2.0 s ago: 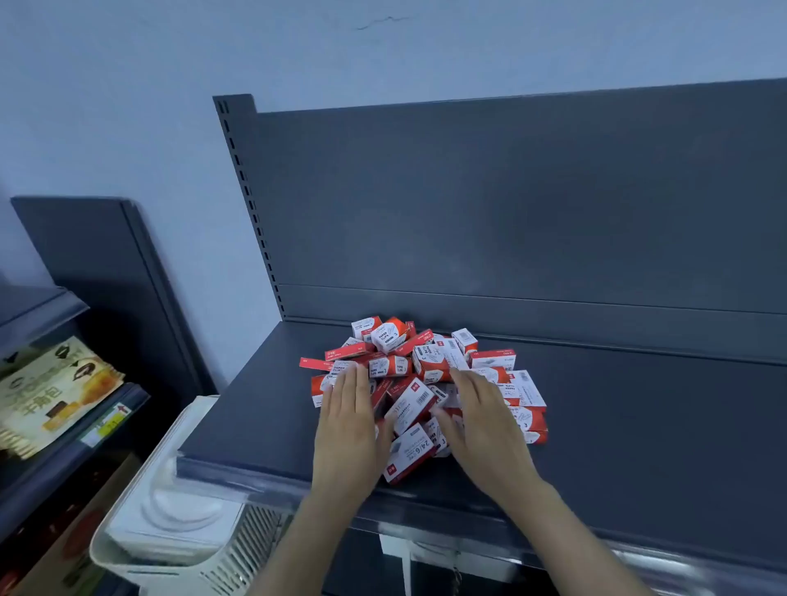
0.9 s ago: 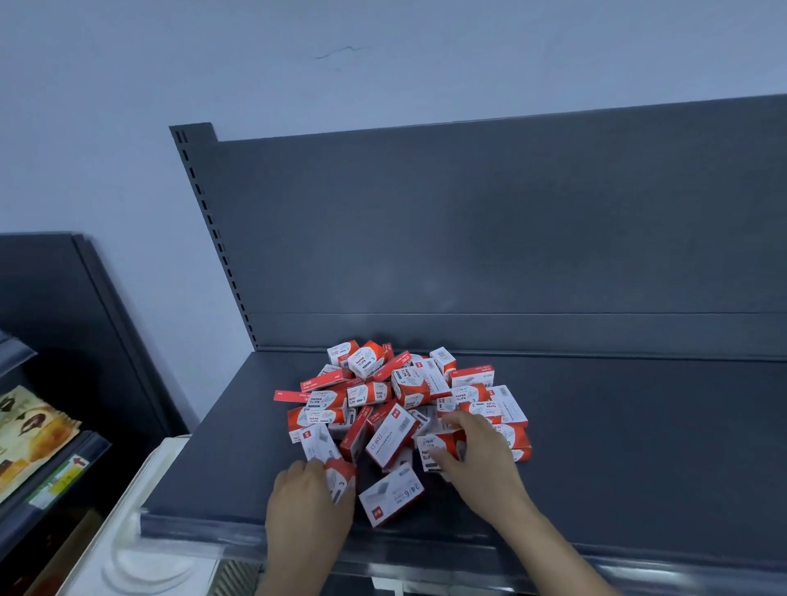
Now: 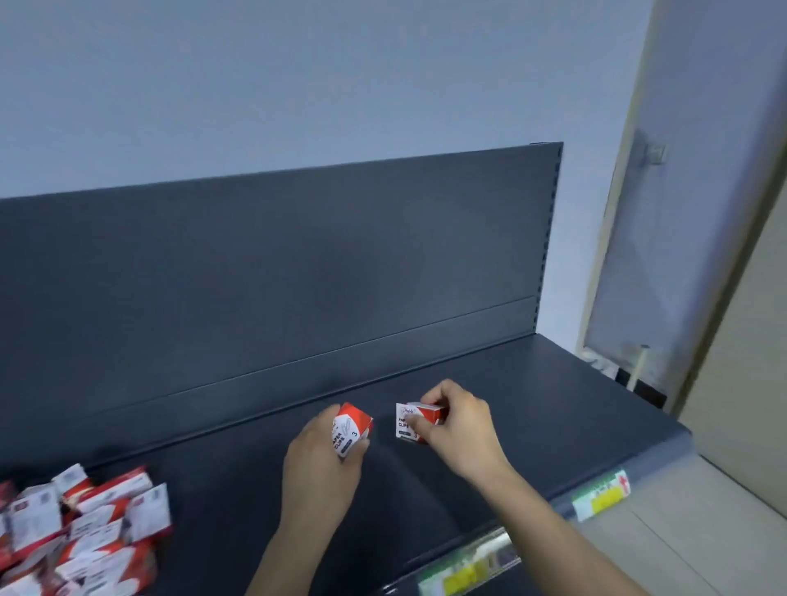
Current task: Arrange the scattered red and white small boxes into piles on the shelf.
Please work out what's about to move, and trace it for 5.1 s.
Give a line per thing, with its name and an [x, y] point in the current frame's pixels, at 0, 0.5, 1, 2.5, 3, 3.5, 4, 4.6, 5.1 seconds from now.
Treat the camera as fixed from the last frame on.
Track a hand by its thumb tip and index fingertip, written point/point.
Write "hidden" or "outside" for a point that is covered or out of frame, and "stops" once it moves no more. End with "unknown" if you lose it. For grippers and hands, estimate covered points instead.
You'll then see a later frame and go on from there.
small orange-red and white box: [350, 429] [506, 404] hidden hidden [528, 408] stops
small orange-red and white box: [418, 420] [554, 408] hidden hidden [578, 412] stops
small orange-red and white box: hidden hidden hidden hidden [144, 449] [457, 372] [538, 384] [528, 391] [528, 391]
small orange-red and white box: hidden hidden [120, 577] [122, 570] [195, 511] [490, 389] [572, 382] hidden hidden
left hand: [365, 434]/[344, 410] [540, 396]/[522, 391] unknown
right hand: [410, 416]/[425, 411] [566, 390]/[574, 387] unknown

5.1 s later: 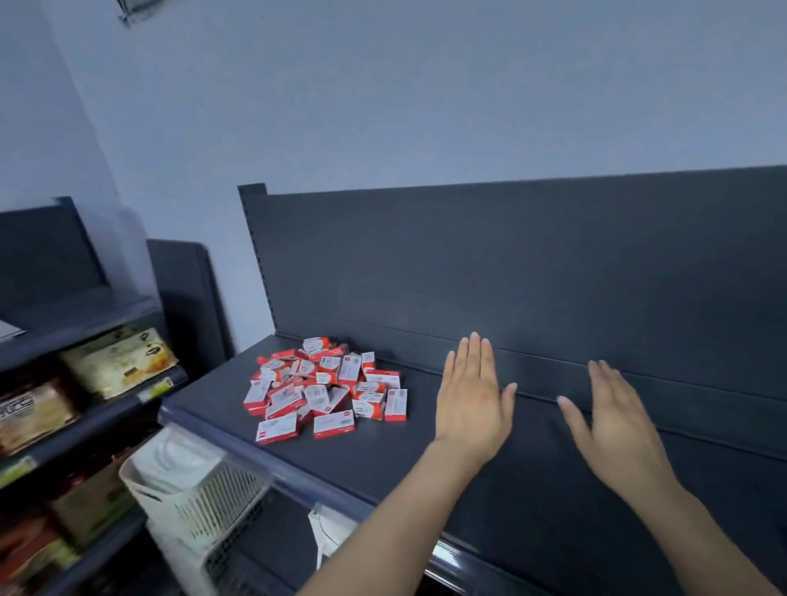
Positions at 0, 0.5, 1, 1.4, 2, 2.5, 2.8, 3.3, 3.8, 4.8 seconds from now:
small orange-red and white box: hidden hidden hidden hidden [558, 382] outside outside [776, 526] hidden hidden
small orange-red and white box: hidden hidden [350, 387] [348, 386] [581, 417] outside outside outside hidden hidden
left hand: [510, 375]/[482, 333] [341, 351]/[330, 322] [346, 367]/[329, 356] [325, 365]/[328, 358] [553, 383]/[548, 361] outside outside outside/[775, 509] [576, 377]/[548, 331] [293, 375]/[302, 361]
right hand: [562, 401]/[593, 365] [363, 370]/[386, 339] [360, 401]/[366, 388] [362, 398]/[367, 386] [586, 420]/[597, 401] outside outside outside [602, 384]/[622, 343] [298, 385]/[314, 376]

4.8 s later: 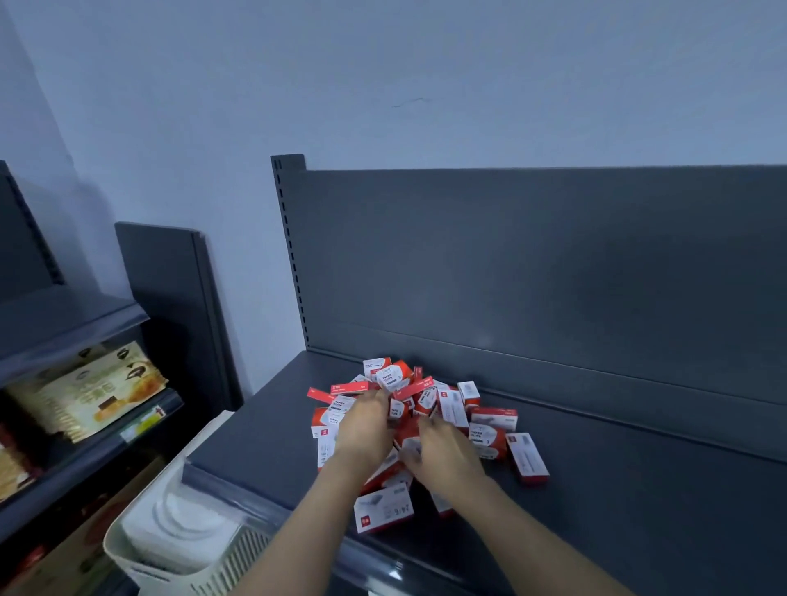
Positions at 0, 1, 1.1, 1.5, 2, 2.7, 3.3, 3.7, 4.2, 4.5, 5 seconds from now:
small orange-red and white box: [396, 410] [768, 403] outside outside outside hidden hidden hidden outside stops
small orange-red and white box: [411, 440] outside outside outside outside hidden hidden hidden hidden outside outside
flat red and white staple box: [384, 507] [384, 507] [384, 507] [384, 507] [384, 507] [384, 507] [410, 479] [397, 497] [472, 463] [660, 499] outside
flat red and white staple box: [441, 503] [441, 503] [441, 503] [441, 503] [441, 503] [441, 503] [457, 491] [446, 492] [511, 501] [719, 546] outside
left hand: [385, 422]/[390, 400] outside outside outside outside outside/[718, 403] [444, 521]/[419, 454] [413, 523]/[400, 469] [489, 481]/[471, 467] [677, 526]/[649, 502] outside
right hand: [403, 440]/[415, 424] outside outside outside outside outside [457, 510]/[452, 454] [436, 513]/[438, 467] [506, 513]/[514, 481] [709, 558]/[716, 524] outside

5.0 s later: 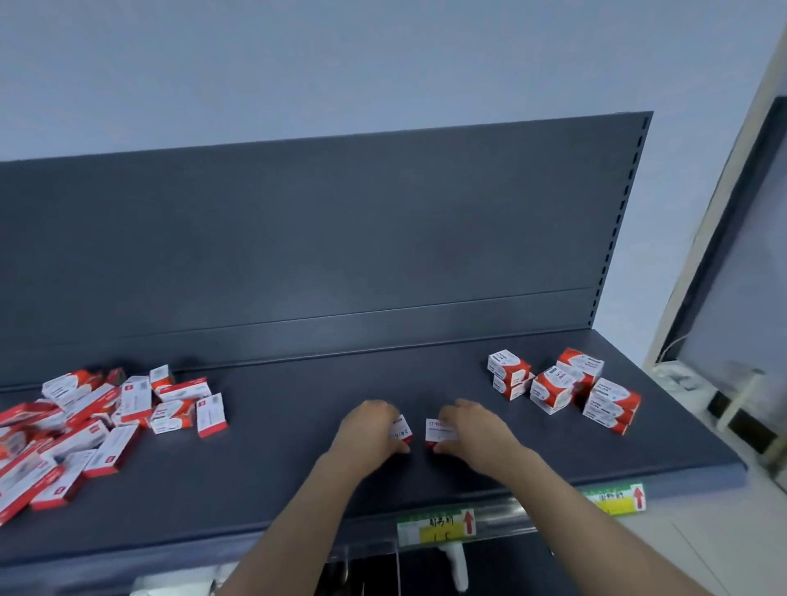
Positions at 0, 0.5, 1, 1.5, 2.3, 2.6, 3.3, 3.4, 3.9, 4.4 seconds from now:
flat red and white staple box: [401, 429] [410, 438] [392, 447] stops
flat red and white staple box: [440, 431] [446, 434] [451, 444] stops
flat red and white staple box: hidden [21, 490] [21, 490] [21, 490] [51, 470] [56, 469] [236, 371] [290, 371] [402, 411] [394, 432]
flat red and white staple box: [112, 449] [112, 449] [112, 449] [112, 449] [103, 457] [118, 469] [265, 400] [319, 396] [445, 421] [454, 432]
left hand: [406, 445]/[390, 431] [410, 455]/[393, 432] [383, 416]/[357, 421] [179, 452]/[161, 432] [44, 475]/[37, 472] [45, 469]/[40, 464] [237, 375]/[227, 369] [291, 376]/[279, 369] [406, 418]/[391, 410] [405, 394]/[379, 373]
right hand: [433, 443]/[441, 416] [435, 445]/[440, 422] [413, 421]/[421, 391] [202, 448]/[209, 415] [100, 473]/[90, 436] [129, 462]/[121, 442] [258, 411]/[278, 391] [312, 407]/[331, 385] [443, 428]/[450, 410] [419, 404]/[428, 372]

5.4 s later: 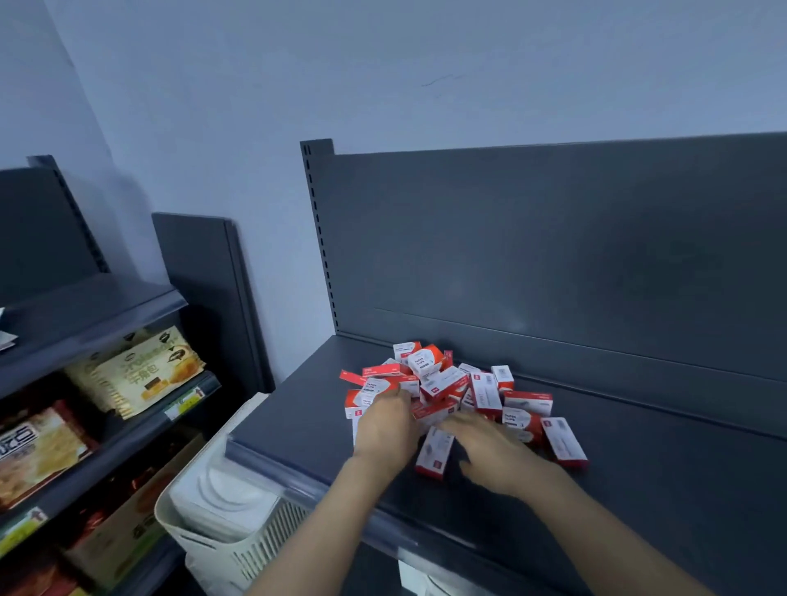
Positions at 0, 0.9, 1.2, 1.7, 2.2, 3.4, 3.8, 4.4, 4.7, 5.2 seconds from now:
flat red and white staple box: hidden [442, 415] [445, 418] [547, 395] outside hidden hidden hidden hidden hidden
flat red and white staple box: [434, 451] [450, 452] [457, 460] [592, 454] outside hidden hidden hidden hidden hidden
small orange-red and white box: hidden hidden hidden hidden hidden hidden hidden [383, 385] [389, 388] [433, 371]
flat red and white staple box: [444, 382] [444, 382] [444, 382] [444, 382] [444, 382] [444, 382] [444, 382] [429, 391] [433, 390] [470, 387]
left hand: [419, 416]/[414, 399] [431, 411]/[416, 395] [432, 415]/[423, 400] [554, 397]/[533, 381] outside [697, 429]/[651, 413] [458, 393]/[443, 378] [384, 390]/[373, 370] [392, 395]/[388, 376] [444, 379]/[434, 354]
right hand: [463, 454]/[427, 420] [455, 463]/[448, 432] [457, 470]/[455, 441] [596, 451]/[595, 445] outside [733, 448]/[718, 399] [486, 405]/[485, 385] [440, 396]/[422, 371] [449, 389]/[423, 365] [475, 395]/[472, 378]

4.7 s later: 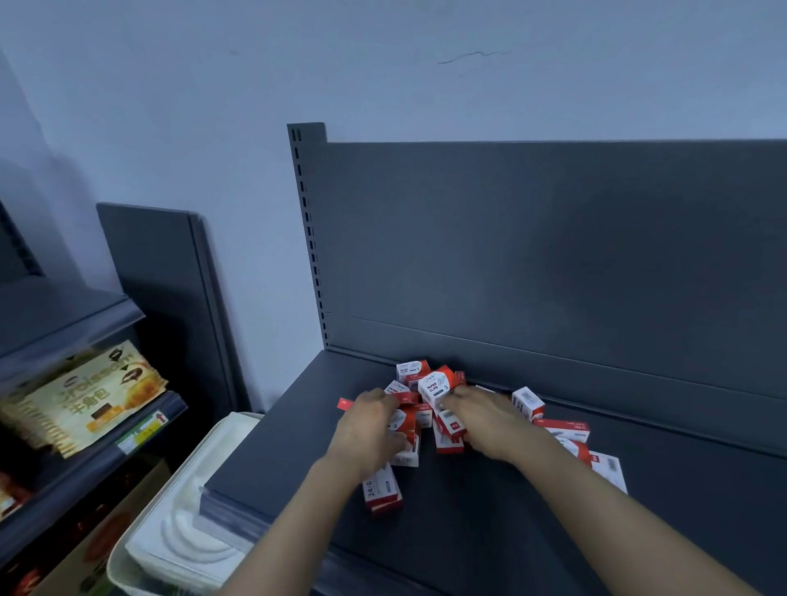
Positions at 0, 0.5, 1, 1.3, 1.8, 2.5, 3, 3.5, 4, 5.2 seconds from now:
small orange-red and white box: [401, 421] [453, 403] [765, 440] outside outside outside stops
flat red and white staple box: [450, 421] [501, 422] outside outside outside outside outside hidden hidden outside
flat red and white staple box: [380, 487] [380, 487] [380, 487] [380, 487] [380, 487] [380, 487] [380, 487] [380, 487] hidden [531, 414]
flat red and white staple box: [510, 425] [510, 425] [510, 425] [510, 425] [510, 425] [510, 425] [510, 425] [510, 425] [510, 420] [599, 410]
left hand: [406, 433]/[399, 407] [471, 415]/[456, 383] outside outside outside outside outside/[767, 418] [732, 496]/[667, 451] [436, 434]/[394, 422] [531, 430]/[506, 412]
right hand: [470, 421]/[437, 392] [507, 433]/[500, 410] outside outside outside outside outside outside [517, 427]/[525, 411] [604, 417]/[616, 391]

